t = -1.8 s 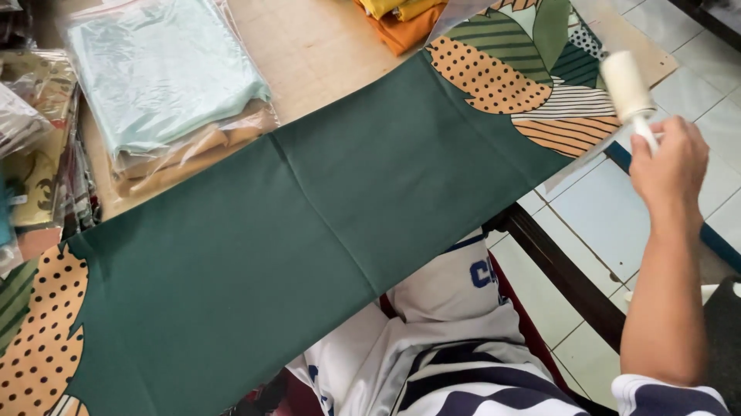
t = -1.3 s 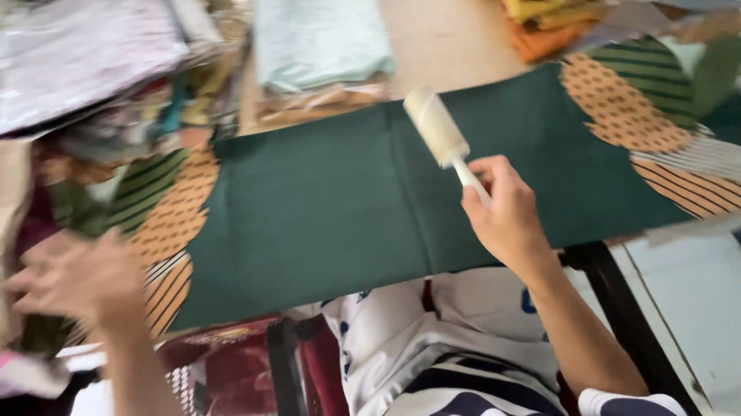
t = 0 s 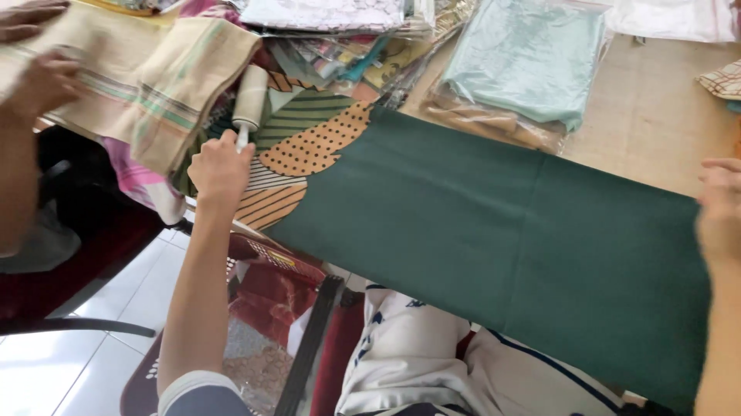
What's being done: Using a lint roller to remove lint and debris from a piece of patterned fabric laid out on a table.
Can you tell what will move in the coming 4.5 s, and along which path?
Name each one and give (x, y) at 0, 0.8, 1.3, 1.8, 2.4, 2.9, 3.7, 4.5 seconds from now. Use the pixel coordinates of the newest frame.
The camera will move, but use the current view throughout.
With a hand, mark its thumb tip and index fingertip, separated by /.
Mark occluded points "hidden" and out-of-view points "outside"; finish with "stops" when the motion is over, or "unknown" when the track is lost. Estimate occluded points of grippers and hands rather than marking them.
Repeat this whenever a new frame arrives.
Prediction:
white lint roller: (248, 106) (457, 151) (368, 126) (261, 117) (270, 141) (223, 142) (232, 153) (321, 162)
left hand: (257, 149)/(240, 154) (427, 187)/(411, 187) (349, 158)/(340, 139) (253, 160)/(235, 141) (258, 189)/(244, 207) (221, 181)/(207, 177) (232, 197)/(220, 182) (354, 228)/(350, 198)
right hand: (711, 170)/(706, 172) (604, 277)/(619, 177) unknown

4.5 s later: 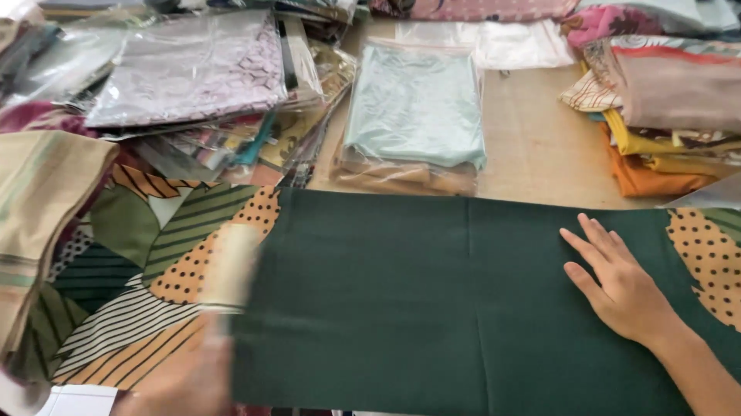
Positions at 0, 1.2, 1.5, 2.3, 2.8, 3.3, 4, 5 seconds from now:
white lint roller: (228, 281) (222, 238) (359, 252) (484, 287) (104, 233) (99, 202) (115, 254) (53, 325)
left hand: (290, 347)/(276, 311) (225, 288)/(213, 315) (343, 298)/(333, 276) (457, 328)/(448, 302) (108, 276)/(97, 263) (100, 252)/(83, 233) (87, 309)/(76, 287) (45, 397)/(30, 377)

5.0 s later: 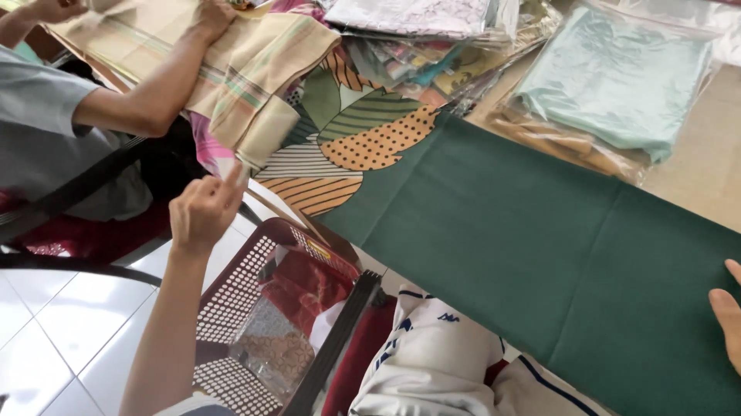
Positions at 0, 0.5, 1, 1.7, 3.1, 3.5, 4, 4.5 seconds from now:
white lint roller: (261, 141) (245, 145) (286, 103) (312, 79) (425, 128) (456, 80) (361, 93) (362, 82)
left hand: (241, 183)/(241, 164) (230, 187)/(232, 171) (263, 140)/(265, 120) (293, 105)/(296, 94) (389, 179)/(392, 160) (443, 147)/(421, 144) (338, 118)/(298, 83) (344, 123)/(294, 88)

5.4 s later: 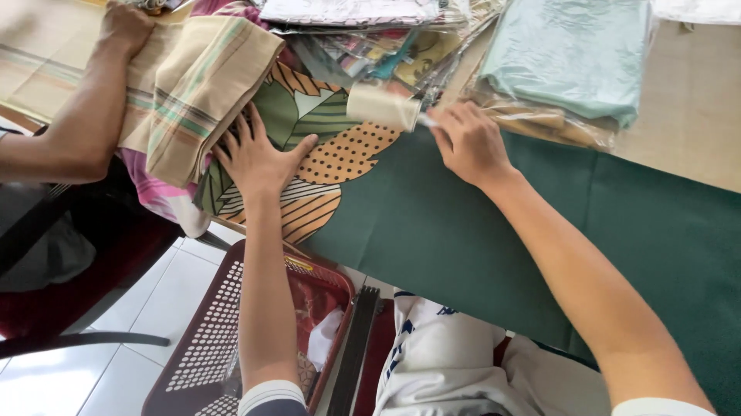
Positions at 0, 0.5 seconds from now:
white lint roller: (394, 111) (455, 132)
right hand: (435, 126)/(434, 114) (499, 140)/(496, 129)

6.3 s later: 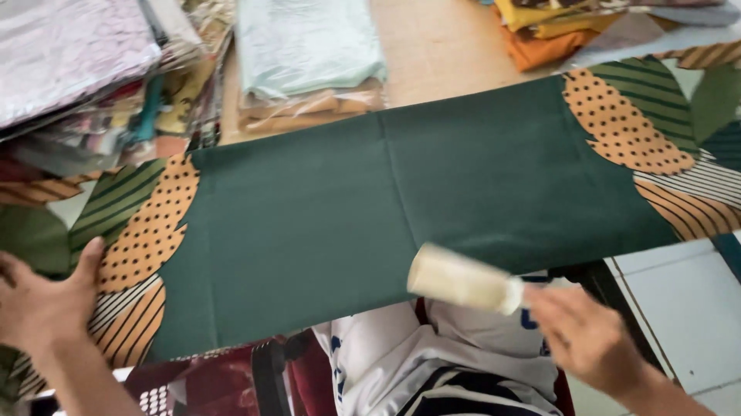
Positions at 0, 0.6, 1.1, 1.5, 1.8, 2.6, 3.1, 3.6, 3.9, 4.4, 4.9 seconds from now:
white lint roller: (479, 285) (421, 264) (322, 271) (233, 326) (181, 324) (62, 346) (53, 352) (126, 331) (189, 362) (277, 337) (348, 315)
right hand: (545, 309)/(541, 290) (477, 293)/(466, 278) (385, 278)/(368, 270) (299, 310)/(278, 303) (255, 314)/(232, 307) (154, 333)/(122, 335) (145, 330)/(121, 332) (203, 322)/(176, 320) (255, 328)/(232, 329) (336, 297)/(316, 298) (409, 274)/(387, 276)

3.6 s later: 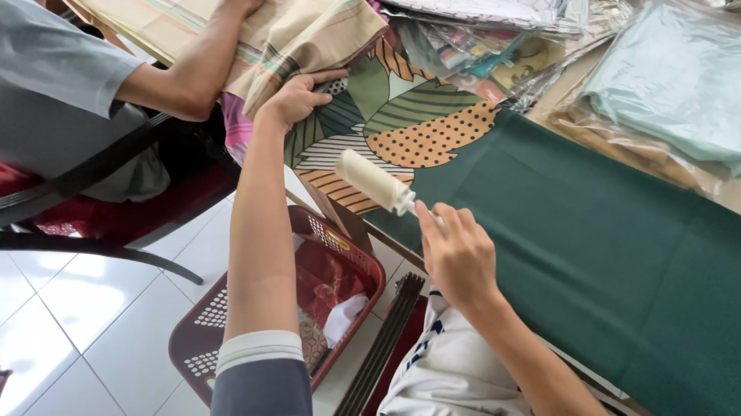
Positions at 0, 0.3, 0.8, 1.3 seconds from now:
white lint roller: (382, 187) (401, 242) (466, 284) (527, 323)
right hand: (422, 226)/(412, 208) (456, 263)/(444, 249) (537, 303)/(524, 288) (618, 349)/(596, 331)

